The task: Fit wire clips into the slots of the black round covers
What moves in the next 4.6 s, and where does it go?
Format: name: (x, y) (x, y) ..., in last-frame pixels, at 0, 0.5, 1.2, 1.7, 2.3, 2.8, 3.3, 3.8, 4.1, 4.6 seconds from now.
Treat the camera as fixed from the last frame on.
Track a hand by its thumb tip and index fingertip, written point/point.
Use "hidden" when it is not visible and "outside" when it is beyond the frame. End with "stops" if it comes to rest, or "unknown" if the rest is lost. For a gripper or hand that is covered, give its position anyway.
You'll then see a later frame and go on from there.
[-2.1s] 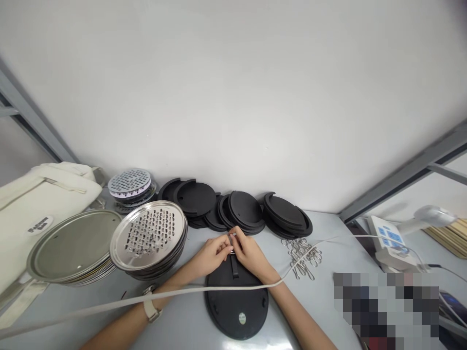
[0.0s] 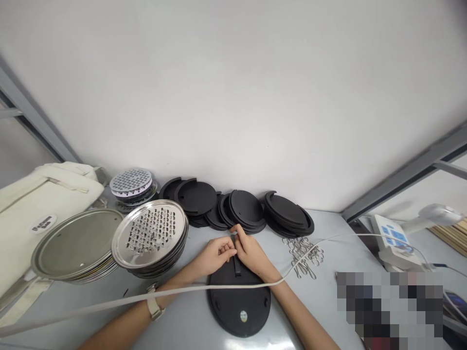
black round cover: (239, 295) (239, 294) (240, 291) (234, 284) (215, 266) stops
left hand: (236, 250)/(232, 255) (235, 248)/(232, 250) (254, 334)/(239, 293) (257, 345)/(253, 300) (246, 324)/(224, 321) (234, 258)/(226, 255) (232, 252)/(225, 251) stops
right hand: (237, 238)/(231, 234) (235, 235)/(232, 235) (229, 242)/(232, 245) (233, 239)/(234, 243) (232, 239)/(234, 243) (233, 236)/(237, 239) (231, 239)/(237, 242) (233, 239)/(239, 249) stops

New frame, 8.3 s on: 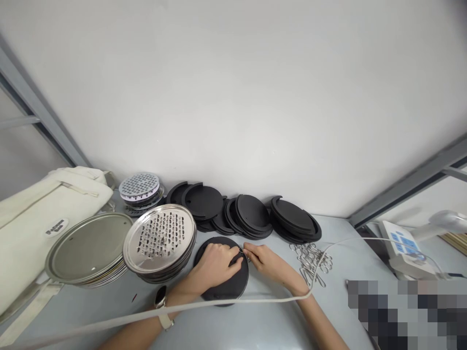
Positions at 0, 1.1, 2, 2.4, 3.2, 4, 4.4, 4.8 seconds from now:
left hand: (240, 258)/(235, 258) (241, 259)/(237, 256) (241, 258)/(237, 257) (241, 258)/(237, 258) (241, 258)/(235, 260) (240, 257)/(237, 250) (243, 257)/(248, 253) (241, 253)/(248, 255)

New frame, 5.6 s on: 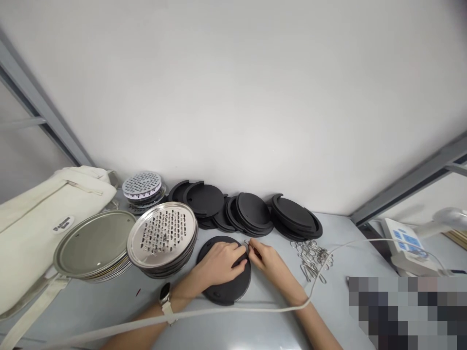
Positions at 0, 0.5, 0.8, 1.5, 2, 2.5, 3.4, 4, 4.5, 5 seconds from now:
black round cover: (223, 269) (224, 270) (224, 269) (224, 269) (224, 267) (224, 268) (225, 271) (226, 274) (232, 277) (233, 277)
left hand: (243, 259)/(240, 259) (241, 246)/(245, 248) (239, 244)/(242, 248) (237, 246)/(242, 249) (239, 249)/(245, 251) (239, 250)/(246, 252) (235, 318)/(249, 262) (233, 304)/(243, 271) (247, 296)/(244, 265) (243, 307)/(245, 265)
right hand: (251, 249)/(252, 255) (248, 248)/(247, 258) (247, 251)/(252, 259) (256, 246)/(249, 246) (248, 249)/(248, 251) (249, 248)/(247, 251) (254, 240)/(251, 243) (251, 243)/(247, 244) (249, 244)/(245, 245) (247, 241)/(242, 244)

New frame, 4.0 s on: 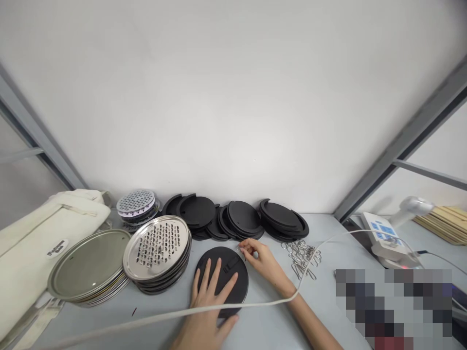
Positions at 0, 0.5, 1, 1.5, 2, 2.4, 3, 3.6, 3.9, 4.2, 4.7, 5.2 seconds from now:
black round cover: (221, 281) (227, 284) stops
left hand: (230, 312)/(236, 276) (242, 302)/(237, 270) (239, 313)/(238, 269) (247, 315)/(239, 266) (250, 308)/(240, 268) stops

